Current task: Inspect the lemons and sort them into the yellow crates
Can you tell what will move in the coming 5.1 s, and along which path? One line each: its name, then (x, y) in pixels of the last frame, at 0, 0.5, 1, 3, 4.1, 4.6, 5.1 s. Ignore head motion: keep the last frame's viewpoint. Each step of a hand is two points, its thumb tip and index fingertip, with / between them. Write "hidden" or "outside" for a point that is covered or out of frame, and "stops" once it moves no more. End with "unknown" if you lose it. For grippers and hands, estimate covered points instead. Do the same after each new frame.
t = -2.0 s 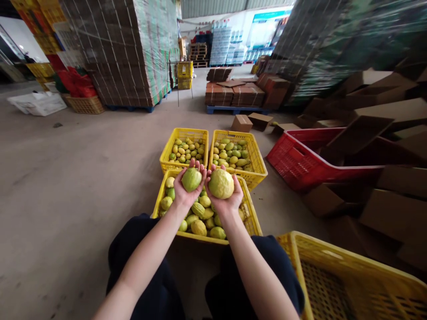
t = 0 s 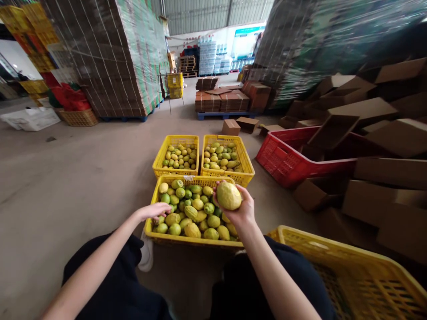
large bumpy yellow lemon: (228, 196) (220, 202) hidden hidden hidden hidden hidden
large yellow-green lemon: hidden hidden hidden (219, 194) (205, 191) (208, 183) (208, 195)
small green lemon: hidden hidden hidden hidden (182, 194) (187, 182) (192, 192)
left hand: (173, 208)/(172, 213) (163, 218)/(163, 216) (162, 215)/(160, 213) (180, 223)/(182, 217) (188, 201)/(183, 189) (198, 182)/(191, 174) (189, 178)/(199, 185)
right hand: (233, 186)/(226, 180) (228, 182)/(223, 183) (230, 192)/(231, 193) (212, 201)/(224, 186) (198, 196)/(210, 183) (199, 186)/(204, 173) (215, 182)/(204, 188)

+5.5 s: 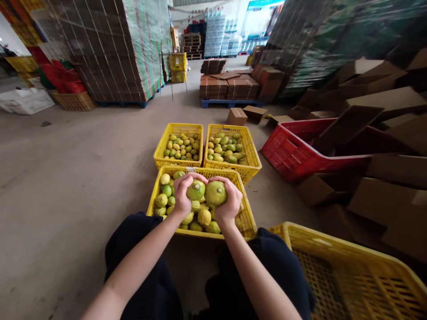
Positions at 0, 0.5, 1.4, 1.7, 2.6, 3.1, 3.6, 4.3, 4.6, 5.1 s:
large yellow-green lemon: (216, 193) (216, 193) (205, 185) (211, 183) (215, 183) (217, 186) (224, 202) (223, 213) (222, 210) (222, 206)
small green lemon: (195, 189) (195, 190) (188, 180) (188, 176) (187, 177) (188, 183) (189, 199) (189, 205) (188, 202) (187, 199)
left hand: (191, 177)/(203, 184) (190, 178)/(204, 183) (184, 174)/(188, 171) (186, 166)/(190, 167) (183, 166)/(189, 166) (189, 168)/(189, 172) (191, 178)/(190, 185) (194, 183)/(200, 185) (192, 173)/(201, 186) (191, 174)/(199, 192)
right hand: (227, 182)/(211, 184) (228, 182)/(210, 183) (209, 178)/(206, 177) (211, 169)/(205, 175) (219, 170)/(214, 170) (220, 173)/(213, 170) (229, 190)/(217, 192) (230, 214)/(211, 212) (235, 212)/(208, 201) (232, 203)/(210, 189)

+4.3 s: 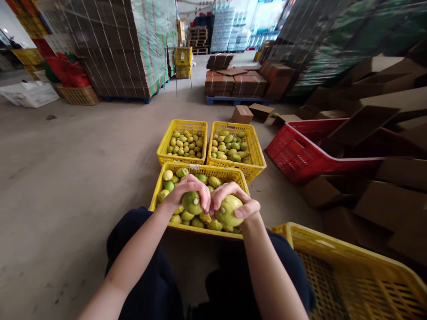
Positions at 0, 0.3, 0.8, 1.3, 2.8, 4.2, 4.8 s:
large yellow-green lemon: (229, 211) (228, 207) (228, 204) (213, 184) stops
small green lemon: (193, 202) (192, 198) (192, 195) (188, 177) (189, 175) (185, 175) (186, 173)
left hand: (198, 180)/(204, 182) (197, 170)/(206, 183) (196, 171)/(204, 189) (181, 170)/(186, 166) (187, 163)/(194, 163) (184, 163)/(185, 159) (184, 162)/(185, 161)
right hand: (236, 212)/(216, 209) (240, 210)/(213, 198) (239, 201)/(215, 186) (218, 175)/(215, 173) (220, 171)/(217, 171) stops

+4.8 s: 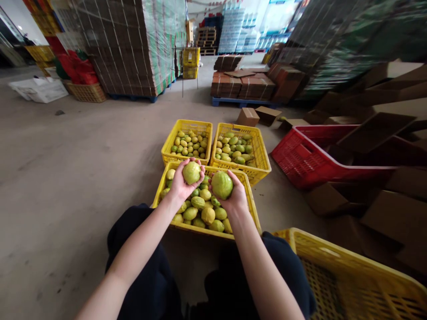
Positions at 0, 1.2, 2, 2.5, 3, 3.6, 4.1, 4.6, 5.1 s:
large yellow-green lemon: (222, 185) (223, 182) (220, 183) (214, 181) (215, 183) (216, 183) (217, 182) (212, 177) (218, 174)
small green lemon: (191, 172) (187, 173) (181, 174) (185, 175) (187, 177) (184, 178) (184, 175) (191, 172) (191, 167)
left hand: (190, 161)/(192, 160) (183, 161)/(186, 160) (178, 161)/(179, 160) (180, 164)/(188, 162) (186, 166)/(188, 166) (183, 166)/(186, 165) (181, 168)/(191, 167) (184, 167)/(195, 165) (200, 172)/(187, 158)
right hand: (226, 172)/(220, 172) (227, 168)/(221, 167) (222, 170)/(221, 172) (220, 171)/(215, 171) (218, 171)/(211, 170) (220, 170)/(219, 170) (221, 175)/(214, 173) (218, 171)/(207, 171) (213, 171)/(226, 167)

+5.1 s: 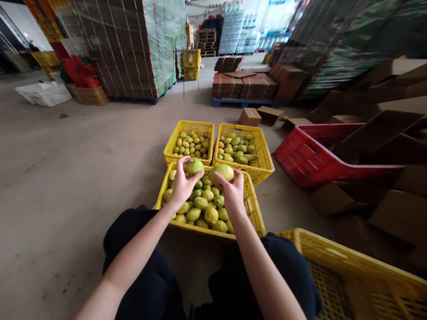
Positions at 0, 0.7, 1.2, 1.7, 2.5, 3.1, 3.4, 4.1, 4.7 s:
large yellow-green lemon: (222, 174) (241, 175) (251, 186) (244, 181) (244, 178) (202, 238) (250, 167) (258, 151) (258, 151)
small green lemon: (194, 167) (223, 167) (221, 165) (213, 176) (196, 153) hidden hidden hidden hidden
round yellow lemon: hidden (171, 195) (171, 195) (171, 195) (171, 195) (171, 195) (171, 195) (171, 195) (194, 186)
left hand: (203, 172)/(190, 158) (232, 180)/(220, 158) (218, 164)/(218, 160) (208, 167)/(219, 165) (193, 148)/(194, 155) (177, 225)/(173, 222) (178, 223)/(177, 217) (172, 203)/(174, 190) (197, 196)/(194, 180)
right hand: (216, 171)/(229, 167) (237, 183)/(259, 171) (267, 188)/(270, 177) (264, 178)/(251, 175) (259, 171)/(251, 169) (198, 228)/(195, 237) (258, 165)/(250, 166) (238, 183)/(236, 179) (224, 186)/(222, 188)

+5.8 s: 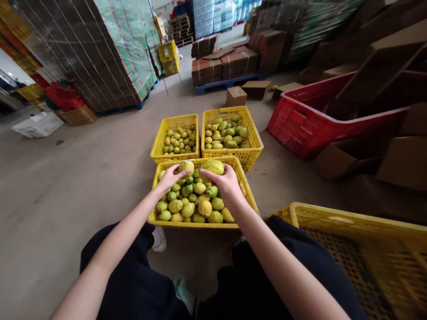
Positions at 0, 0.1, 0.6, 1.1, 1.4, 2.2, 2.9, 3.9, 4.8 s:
round yellow lemon: (187, 168) (179, 162) (187, 164) (178, 162) (177, 161) (167, 168) (164, 174) (165, 175) (169, 165)
elongated yellow-green lemon: hidden (213, 167) (214, 165) (204, 161) (197, 163) (192, 164) (185, 172) (186, 172) (190, 163)
left hand: (189, 172)/(186, 168) (183, 165)/(181, 160) (194, 178)/(184, 154) (172, 153)/(182, 156) (171, 151)/(182, 157) (162, 156)/(167, 155) (157, 163)/(170, 166) (156, 161)/(166, 167) (158, 157)/(165, 154)

